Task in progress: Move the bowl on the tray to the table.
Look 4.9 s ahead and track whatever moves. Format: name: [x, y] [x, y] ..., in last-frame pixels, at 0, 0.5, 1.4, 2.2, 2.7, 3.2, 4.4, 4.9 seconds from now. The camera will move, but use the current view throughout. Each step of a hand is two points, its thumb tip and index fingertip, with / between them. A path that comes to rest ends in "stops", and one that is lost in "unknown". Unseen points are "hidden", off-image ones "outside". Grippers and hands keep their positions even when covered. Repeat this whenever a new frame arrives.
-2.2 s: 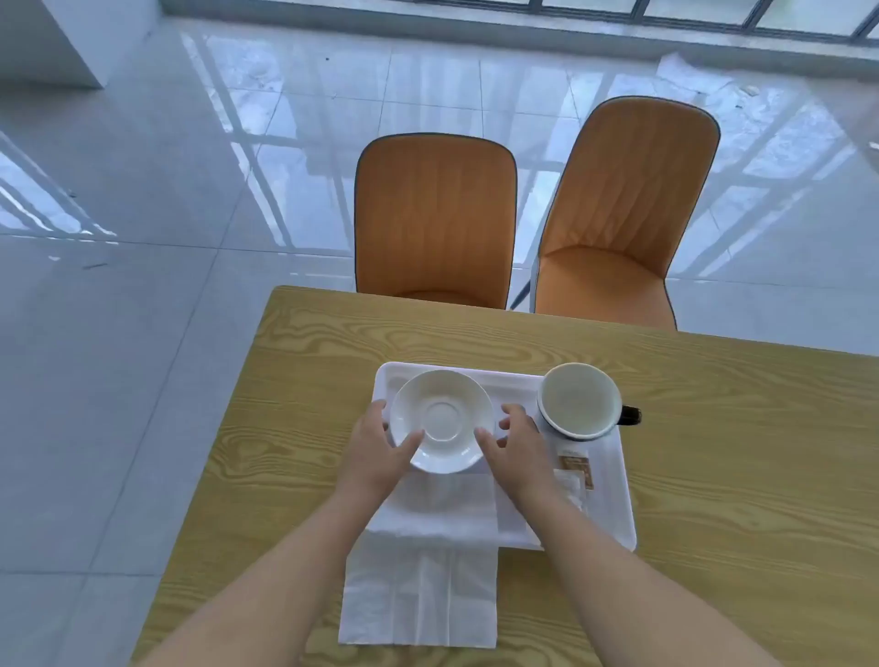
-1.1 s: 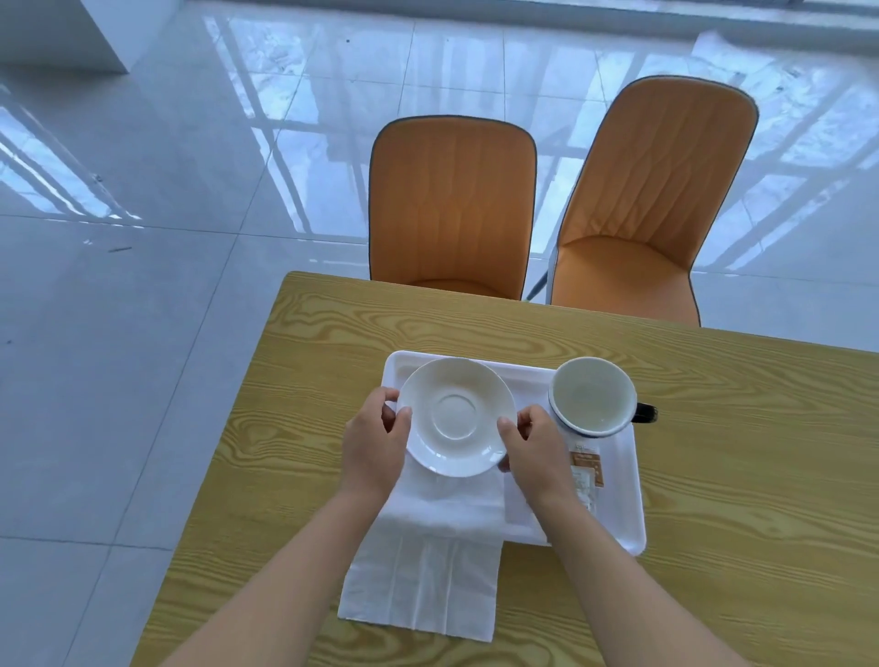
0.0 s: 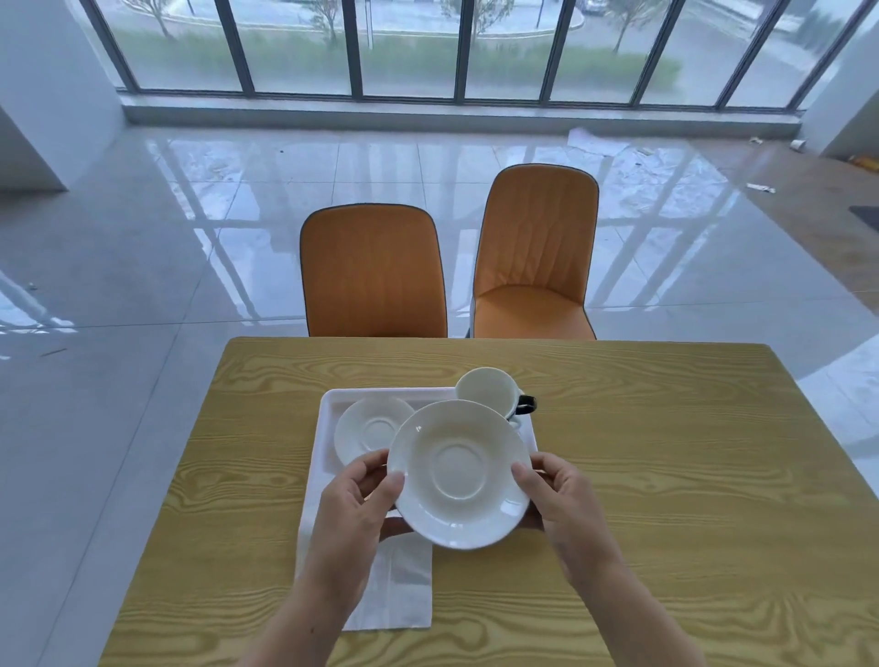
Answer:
glossy white shallow bowl: [459, 473] [606, 468] [624, 448] [591, 412] [590, 419] stops
left hand: [399, 476]/[401, 453] [552, 472]/[554, 453] [580, 452]/[576, 435] [555, 415]/[556, 403] [553, 420]/[559, 414] [561, 425]/[552, 412] [503, 491]/[487, 463] [394, 494]/[380, 466]
right hand: [513, 466]/[502, 465] [647, 458]/[634, 461] [659, 446]/[655, 445] [623, 416]/[623, 415] [619, 420]/[619, 415] [621, 431]/[628, 424] [560, 482]/[571, 461] [458, 490]/[471, 468]

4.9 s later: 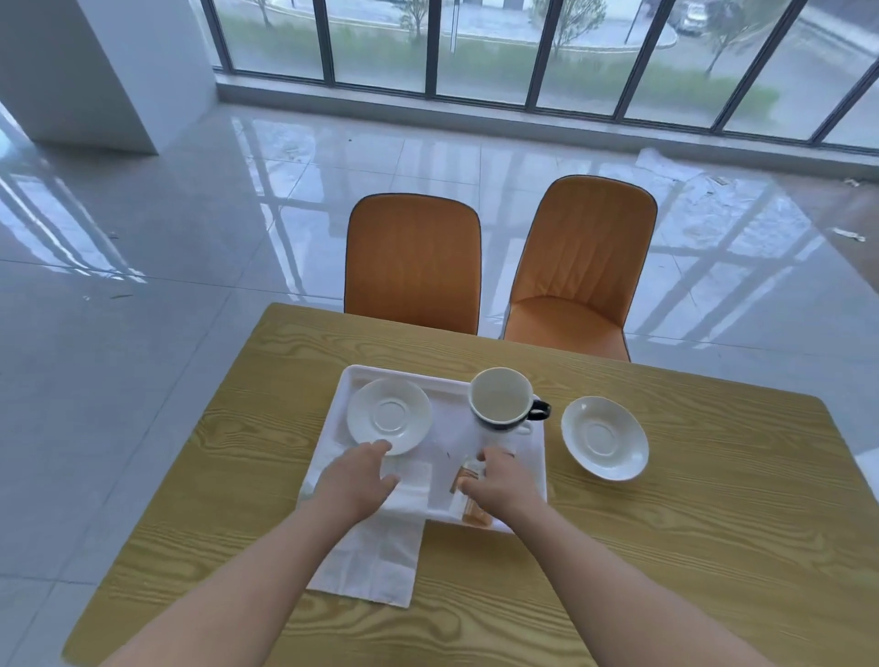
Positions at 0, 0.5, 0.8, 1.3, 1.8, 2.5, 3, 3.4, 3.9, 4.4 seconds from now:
white saucer: [389, 415] [389, 415] [389, 415] [391, 416] [390, 417] [390, 432] [456, 471] [551, 503] [629, 545] [625, 553]
left hand: [397, 472]/[388, 443] [351, 446]/[345, 418] [352, 430]/[348, 408] [355, 422]/[349, 419] [348, 425]/[350, 420] [344, 441]/[341, 430] [407, 471]/[403, 462] [505, 507]/[505, 488] [586, 547]/[586, 528] [584, 555]/[581, 541]
right hand: [459, 481]/[476, 463] [411, 452]/[431, 434] [415, 441]/[439, 420] [418, 434]/[434, 420] [428, 432]/[429, 420] [430, 454]/[434, 434] [501, 470]/[507, 474] [611, 517]/[601, 505] [688, 559]/[682, 555] [679, 571]/[679, 572]

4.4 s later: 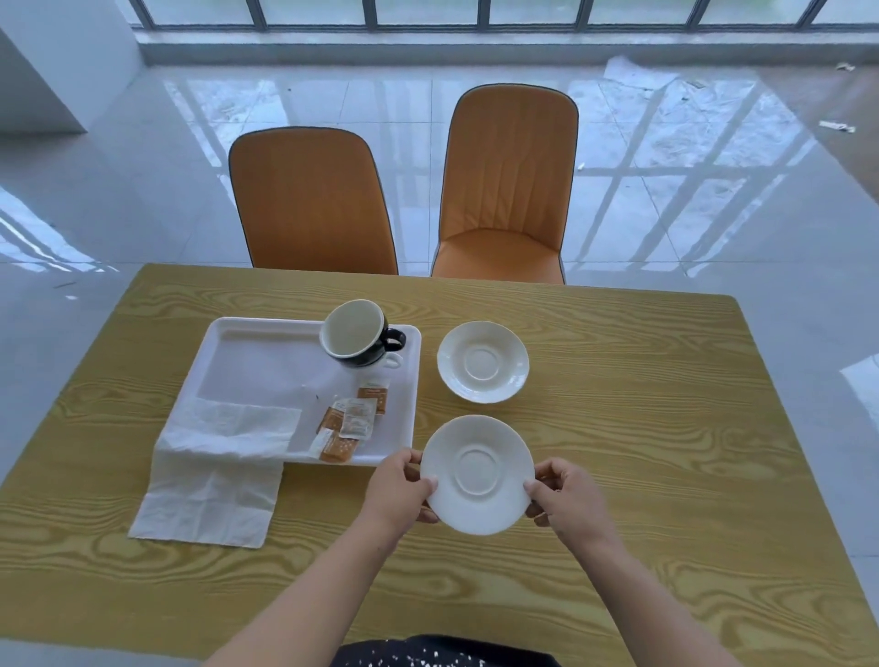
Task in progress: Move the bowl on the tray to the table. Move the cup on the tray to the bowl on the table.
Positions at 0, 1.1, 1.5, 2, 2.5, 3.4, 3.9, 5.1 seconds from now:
black cup with white interior: [356, 333] [356, 333] [356, 333] [356, 333] [356, 333] [356, 333] [357, 334] [451, 331]
left hand: [431, 479]/[431, 466] [434, 483]/[432, 471] [436, 484]/[434, 474] [424, 503]/[415, 472] [374, 470]/[371, 442] [323, 353]/[316, 333] [335, 339]/[333, 332] [419, 330]/[421, 321]
right hand: [529, 485]/[527, 486] [527, 490]/[527, 493] [526, 490]/[529, 491] [531, 496]/[537, 490] [467, 458]/[480, 447] [372, 341]/[397, 321] [373, 331]/[391, 327] [479, 335]/[475, 325]

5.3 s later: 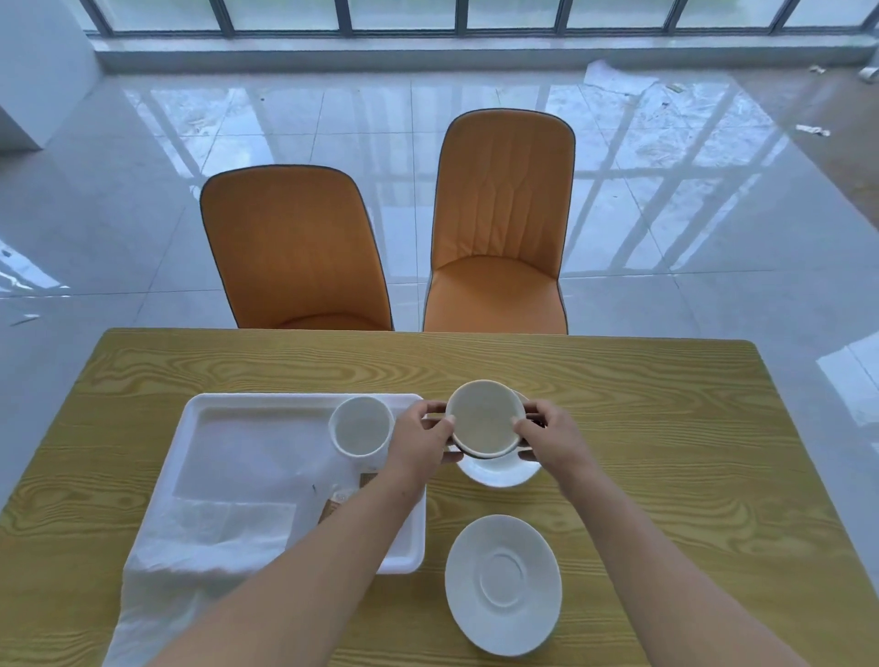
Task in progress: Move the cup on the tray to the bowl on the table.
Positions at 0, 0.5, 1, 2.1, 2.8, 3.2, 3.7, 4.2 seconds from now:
black cup with white interior: [485, 418] [501, 423] stops
left hand: [450, 418]/[452, 410] [468, 423]/[469, 415] [471, 424]/[469, 414] [475, 442]/[457, 428] [458, 496]/[443, 456] [374, 486]/[372, 453] [332, 454]/[322, 424] [341, 432]/[344, 415]
right hand: [514, 421]/[509, 412] [527, 424]/[520, 416] [527, 429]/[522, 417] [519, 448]/[542, 417] [499, 503]/[512, 469] [427, 490]/[445, 459] [375, 447]/[401, 419] [382, 433]/[384, 429]

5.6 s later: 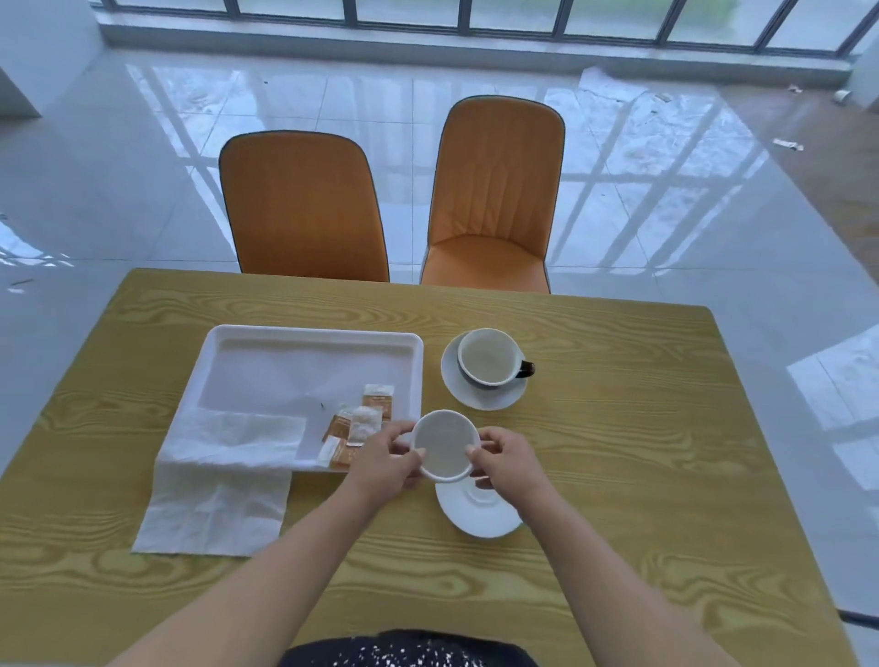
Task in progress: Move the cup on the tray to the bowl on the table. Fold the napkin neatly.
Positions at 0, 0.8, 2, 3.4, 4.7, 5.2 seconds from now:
small white cup: [445, 446] [489, 475] stops
white paper napkin: [222, 476] [222, 476] [222, 476] [231, 475] [223, 539] [224, 551]
left hand: [422, 451]/[425, 428] [470, 486]/[469, 461] [468, 486]/[456, 457] [173, 531]/[193, 494] [167, 656]/[167, 581] outside/[161, 593]
right hand: [470, 448]/[465, 445] [513, 477]/[508, 475] [515, 477]/[515, 463] [227, 543]/[252, 486] [217, 651]/[248, 567] [251, 662]/[252, 581]

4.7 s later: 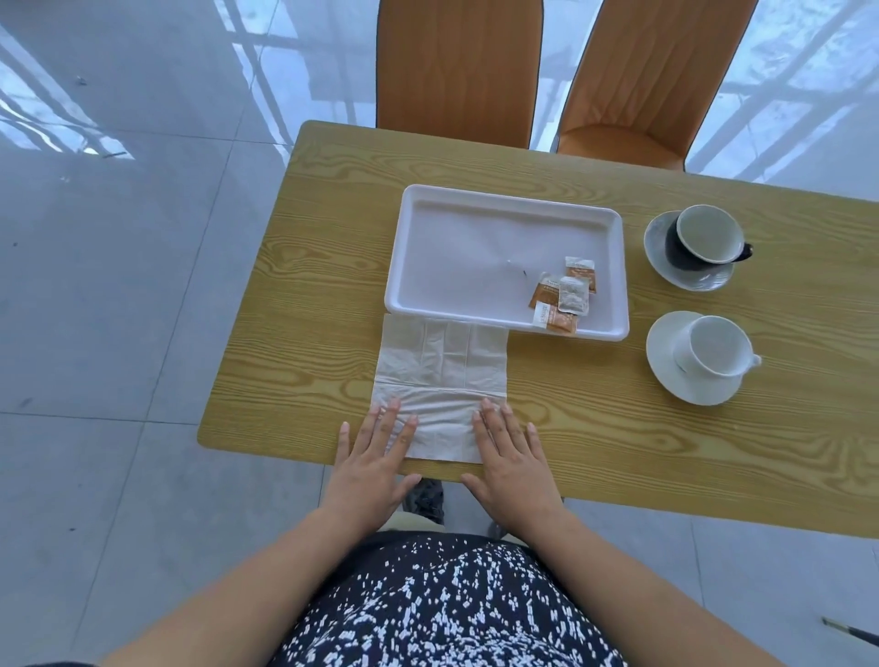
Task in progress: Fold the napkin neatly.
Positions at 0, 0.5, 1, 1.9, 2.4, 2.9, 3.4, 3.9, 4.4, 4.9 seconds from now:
white paper napkin: [441, 386] [440, 398] [438, 420] [452, 393] stops
left hand: [419, 471]/[412, 412] [396, 481]/[405, 422] [374, 478]/[385, 462] [397, 381]/[387, 396] [390, 375]/[389, 380] [390, 380]/[379, 365] [444, 400]/[438, 369] [410, 415]/[386, 363] [425, 413]/[406, 366] [458, 452]/[421, 389]
right hand: [461, 472]/[479, 409] [484, 485]/[483, 421] [499, 478]/[487, 467] [512, 387]/[511, 393] [515, 388]/[514, 396] [512, 384]/[518, 370] [454, 388]/[461, 352] [476, 403]/[500, 354] [488, 374]/[494, 347] [476, 382]/[492, 369]

